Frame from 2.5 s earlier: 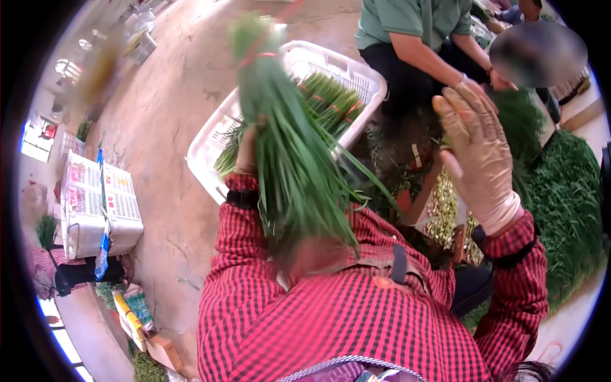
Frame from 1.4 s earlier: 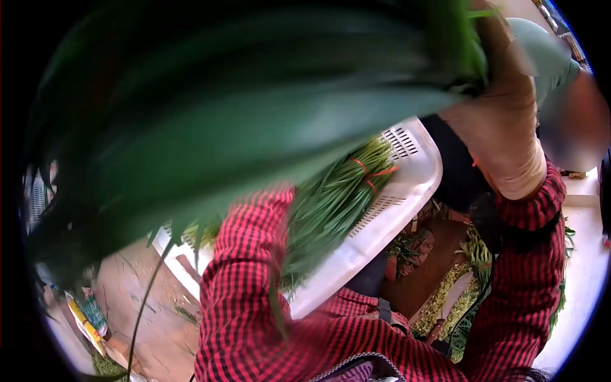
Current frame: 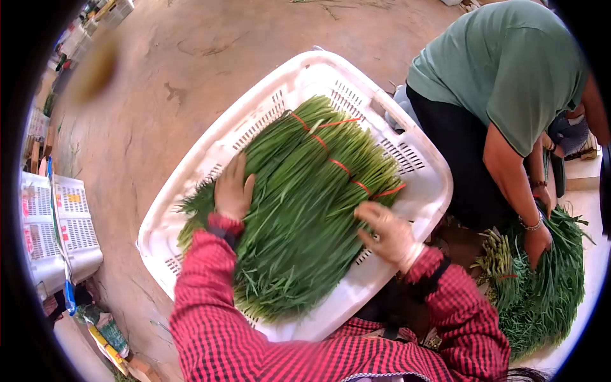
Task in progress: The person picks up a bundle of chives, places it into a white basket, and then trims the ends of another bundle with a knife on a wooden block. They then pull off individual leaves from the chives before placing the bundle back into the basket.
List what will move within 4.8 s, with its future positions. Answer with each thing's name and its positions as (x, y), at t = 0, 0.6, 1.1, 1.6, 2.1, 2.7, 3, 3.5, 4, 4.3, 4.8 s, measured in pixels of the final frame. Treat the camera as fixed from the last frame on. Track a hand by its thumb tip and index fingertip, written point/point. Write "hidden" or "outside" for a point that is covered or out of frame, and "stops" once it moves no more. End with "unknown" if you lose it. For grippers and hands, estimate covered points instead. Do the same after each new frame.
chive bundle with red tie: (267, 162) (260, 161) (272, 149) (275, 142) (274, 134) (278, 140) (275, 139) (262, 140) stops
chive bundle with red tie: (511, 280) (511, 280) (511, 280) (511, 280) (511, 280) (511, 280) (513, 270) (508, 281) (530, 376) outside (456, 359)
left hand: (253, 177)/(241, 155) (245, 181)/(232, 162) (286, 150)/(266, 132) (279, 145)/(270, 134) (272, 140)/(267, 131) (312, 130)/(298, 102) (291, 134)/(279, 114) (260, 241)/(228, 220) (510, 380)/(536, 341) unknown
right hand: (363, 230)/(358, 212) (337, 137)/(328, 145) (439, 288)/(442, 273) (434, 299)/(434, 288) (458, 297)/(458, 285) (495, 284)/(504, 268) (510, 276)/(527, 258) (494, 284)/(509, 265) unknown

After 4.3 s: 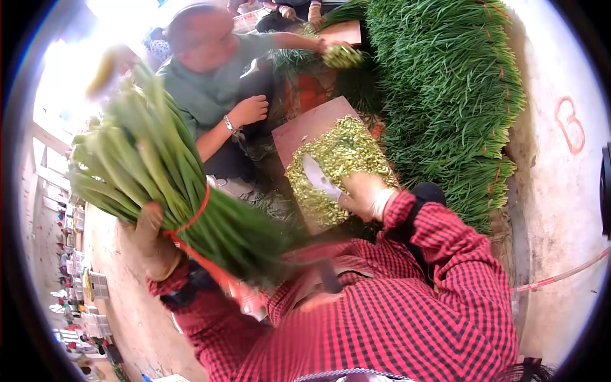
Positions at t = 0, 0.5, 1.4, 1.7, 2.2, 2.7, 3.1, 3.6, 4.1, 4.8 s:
chive bundle with red tie: (196, 215) (281, 224) (288, 223) (289, 219) (293, 210) (296, 227) (229, 233) (219, 241) (146, 274) (225, 273)
knife with wooden handle: (327, 186) (356, 154) (345, 179) (335, 178) (338, 183) (328, 175) (333, 181) stops
left hand: (148, 202)/(133, 175) (325, 202)/(304, 175) (334, 202)/(319, 186) (333, 200)/(321, 184) (333, 198)/(322, 180) (305, 241)/(290, 210) (266, 247)/(258, 221) (229, 247)/(242, 233) (151, 276)/(144, 266) (248, 306)/(225, 291)
right hand: (342, 202)/(348, 190) (373, 198)/(375, 181) (372, 205)/(381, 197) (353, 197)/(357, 191) (355, 202)/(364, 199) (349, 199)/(355, 185) (288, 245)/(268, 200) (258, 271)/(258, 237) (324, 206)/(322, 194) (438, 178)/(444, 177)

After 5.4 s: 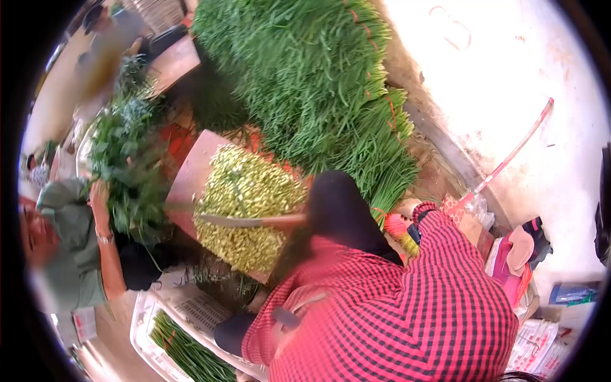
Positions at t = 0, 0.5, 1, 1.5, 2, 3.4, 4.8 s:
chive bundle with red tie: hidden (375, 118) (371, 121) (392, 115) (234, 314) (231, 281) (229, 312)
knife with wooden handle: (250, 222) (250, 222) (250, 222) (250, 222) (250, 222) (259, 214) (238, 248)
left hand: (234, 357)/(222, 363) (226, 328)/(212, 331) (244, 296)/(230, 291) (217, 252)/(218, 250) (129, 327)/(124, 288) (262, 236)/(229, 228) (257, 291)/(244, 268)
right hand: (394, 211)/(399, 214) (386, 135)/(385, 135) (369, 113)/(385, 119) (398, 118)/(401, 101) (291, 313)/(248, 287) (306, 226)/(308, 213) (285, 285)/(243, 259)

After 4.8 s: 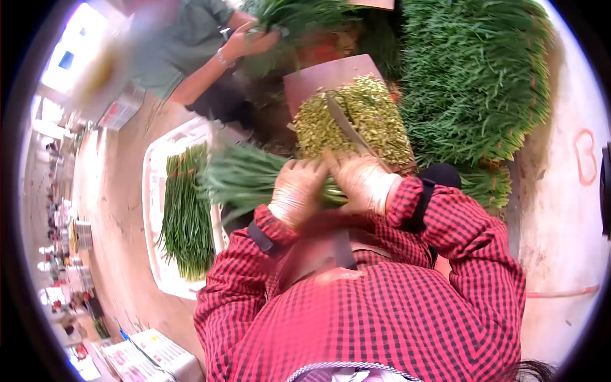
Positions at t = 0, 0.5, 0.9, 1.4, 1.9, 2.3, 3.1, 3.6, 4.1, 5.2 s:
chive bundle with red tie: (277, 181) (269, 174) (208, 155) (227, 176) (271, 134) (295, 138) (293, 146) (311, 146) (278, 157) (160, 179)
left hand: (317, 187)/(327, 161) (267, 194)/(287, 189) (215, 179)/(214, 161) (186, 191)/(195, 180) (260, 180)/(254, 148) (278, 143)/(293, 132) (238, 147)/(256, 140) (297, 150)/(290, 128) (238, 150)/(245, 138) (125, 196)/(134, 182)
right hand: (340, 204)/(331, 156) (306, 196)/(305, 168) (233, 198)/(233, 144) (294, 124)/(290, 107) (283, 196)/(285, 159) (304, 203)/(296, 177) (365, 137)/(360, 124) (360, 142)/(360, 123) (358, 145)/(357, 127) (178, 184)/(173, 183)

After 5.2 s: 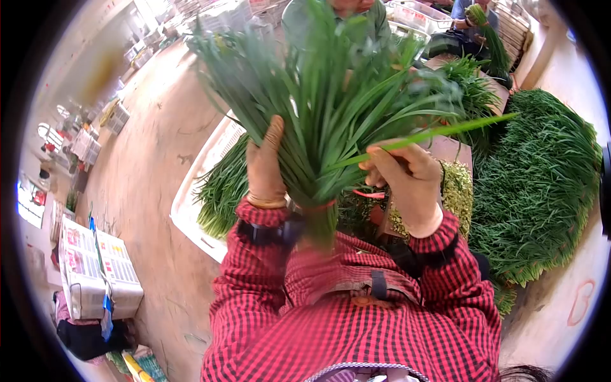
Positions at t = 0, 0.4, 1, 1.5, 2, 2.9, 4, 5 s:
chive bundle with red tie: (320, 134) (307, 127) (285, 139) (360, 222) (359, 225) (344, 224) (350, 223) (323, 213)
single chive leaf: (425, 136) (385, 141) (459, 147) hidden hidden hidden hidden hidden
left hand: (275, 118)/(283, 114) (288, 123)/(284, 112) (245, 113)/(246, 105) (352, 261)/(360, 220) (292, 261)/(287, 219) (302, 259)/(300, 217) (298, 258)/(301, 218) (288, 265)/(279, 211)
right hand: (374, 156)/(371, 153) (354, 159)/(350, 158) (468, 145)/(463, 143) (364, 206)/(365, 188) (384, 203)/(384, 198) (392, 211)/(392, 208) (325, 253)/(307, 226) (389, 189)/(390, 183)

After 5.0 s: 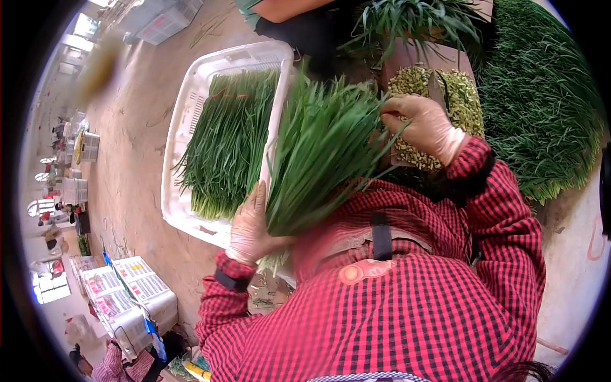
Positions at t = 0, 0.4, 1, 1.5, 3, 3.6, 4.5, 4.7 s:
chive bundle with red tie: (310, 167) (282, 161) (280, 166) (282, 170) (298, 165) (327, 162) (214, 134) (160, 132)
left hand: (290, 235)/(260, 178) (274, 183)/(272, 171) (269, 187)/(276, 170) (269, 195)/(279, 174) (275, 197)/(282, 176) (321, 189)/(300, 154) (218, 184)/(209, 152) (167, 154)/(154, 131)
right hand: (386, 118)/(385, 110) (400, 111)/(393, 104) (357, 141)/(340, 120) (346, 146)/(337, 133) (410, 101)/(399, 76) (417, 86)/(422, 46) (395, 126)/(383, 104) (410, 152)/(407, 140)

